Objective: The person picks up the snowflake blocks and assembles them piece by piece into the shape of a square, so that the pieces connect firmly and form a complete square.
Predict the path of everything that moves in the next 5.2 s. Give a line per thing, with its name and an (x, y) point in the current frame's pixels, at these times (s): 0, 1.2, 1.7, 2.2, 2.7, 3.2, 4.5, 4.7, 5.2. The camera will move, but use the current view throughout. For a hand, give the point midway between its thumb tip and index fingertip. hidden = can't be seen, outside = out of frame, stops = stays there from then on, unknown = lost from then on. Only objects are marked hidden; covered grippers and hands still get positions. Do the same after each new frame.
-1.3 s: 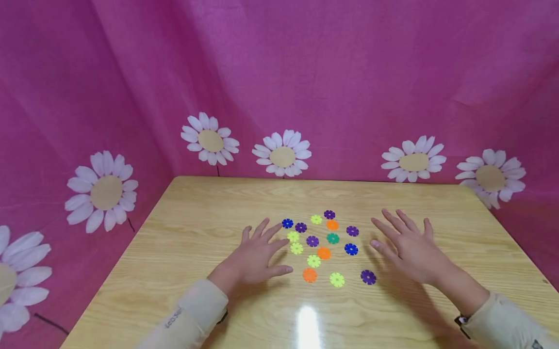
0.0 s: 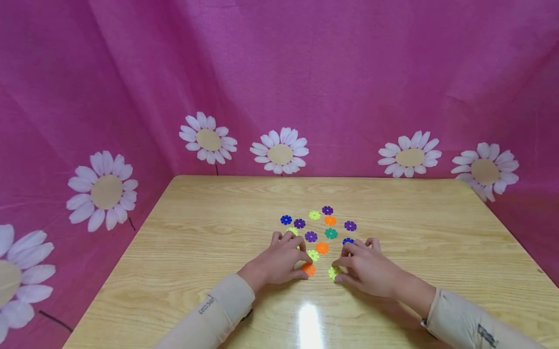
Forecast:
orange snowflake block: (309, 270) (308, 271) (307, 274) (306, 271) (314, 262) (318, 263) stops
yellow snowflake block: (335, 273) (335, 272) (332, 274) (334, 270) (333, 265) (330, 262) (331, 258) (331, 257) (326, 254)
left hand: (313, 267) (312, 269) (311, 272) (310, 268) (316, 255) (320, 255) (322, 253) (322, 253) (320, 249)
right hand: (335, 270) (336, 270) (335, 268) (338, 266) (338, 263) (336, 262) (338, 256) (335, 254) (333, 253)

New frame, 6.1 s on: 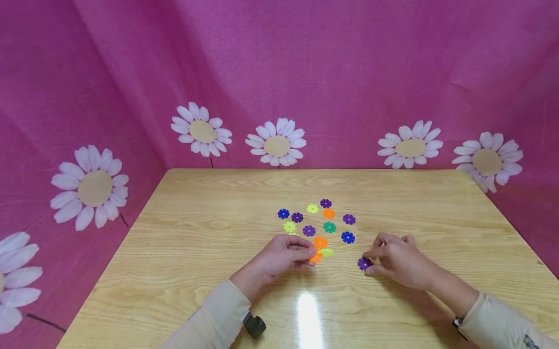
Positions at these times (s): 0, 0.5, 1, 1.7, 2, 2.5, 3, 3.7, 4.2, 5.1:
purple snowflake block: (364, 264) (365, 263) (363, 263) (359, 259) (356, 258) (352, 256) (346, 255) stops
right hand: (364, 262) (363, 262) (362, 260) (357, 258) (357, 256) (353, 253) (348, 252) (347, 252) stops

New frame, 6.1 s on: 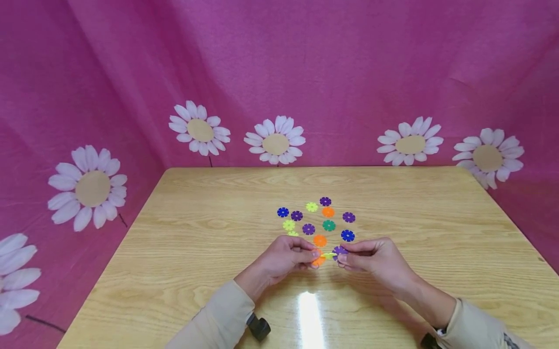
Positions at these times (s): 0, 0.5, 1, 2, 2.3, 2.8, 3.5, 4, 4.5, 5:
orange snowflake block: (319, 260) (314, 265) (314, 271) (308, 274) stops
yellow snowflake block: (329, 255) (326, 260) (323, 263) (318, 265) stops
purple snowflake block: (340, 254) (336, 257) (336, 260) (329, 262) stops
blue snowflake block: (348, 235) (348, 235) (348, 235) (348, 235) (348, 235) (348, 234) (347, 234) (347, 237) (347, 243) (348, 248)
left hand: (320, 250) (327, 250) (335, 252) (328, 253) stops
right hand: (341, 248) (338, 250) (338, 251) (370, 240) (363, 236) (348, 233) (346, 232) (348, 232) (349, 236) (348, 241)

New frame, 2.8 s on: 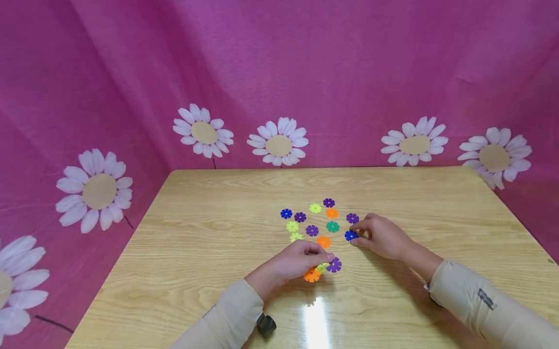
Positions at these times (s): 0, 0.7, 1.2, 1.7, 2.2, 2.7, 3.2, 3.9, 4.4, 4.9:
blue snowflake block: (351, 236) (350, 235) (351, 238) (350, 244) (351, 249) (349, 254) (347, 258) (347, 262) (344, 264) (342, 264)
right hand: (352, 234) (350, 233) (352, 233) (353, 237) (352, 242) (352, 246) (350, 252) (350, 258) (348, 262) (346, 265)

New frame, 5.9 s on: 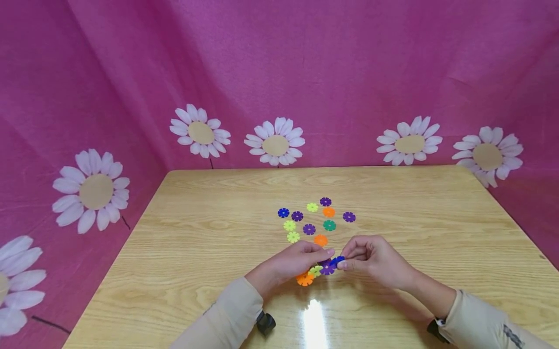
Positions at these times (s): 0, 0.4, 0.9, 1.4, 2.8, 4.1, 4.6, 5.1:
purple snowflake block: (349, 217) (349, 217) (349, 217) (349, 217) (348, 216) (349, 223) (347, 231) (341, 242)
right hand: (341, 258) (340, 259) (345, 250) (352, 228) (348, 216) (350, 220) (348, 228) (342, 237)

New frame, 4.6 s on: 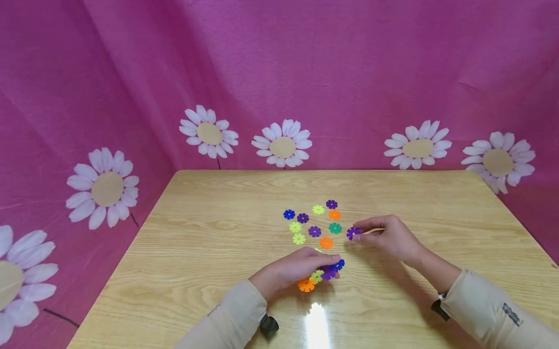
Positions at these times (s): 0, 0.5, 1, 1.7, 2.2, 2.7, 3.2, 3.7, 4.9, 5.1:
orange snowflake block: (307, 285) (306, 285) (307, 284) (309, 284) (309, 286) (308, 286) (311, 296) (314, 302) (308, 300) (308, 298)
yellow snowflake block: (317, 276) (316, 276) (317, 275) (318, 275) (319, 277) (317, 277) (319, 285) (320, 290) (315, 287) (315, 287)
purple snowflake block: (354, 234) (347, 245) (347, 250) (349, 256) (348, 258) (347, 257) (345, 258) (342, 260) stops
right hand: (354, 230) (348, 240) (349, 246) (351, 251) (349, 253) (348, 252) (345, 252) (342, 253) (341, 236) (341, 232)

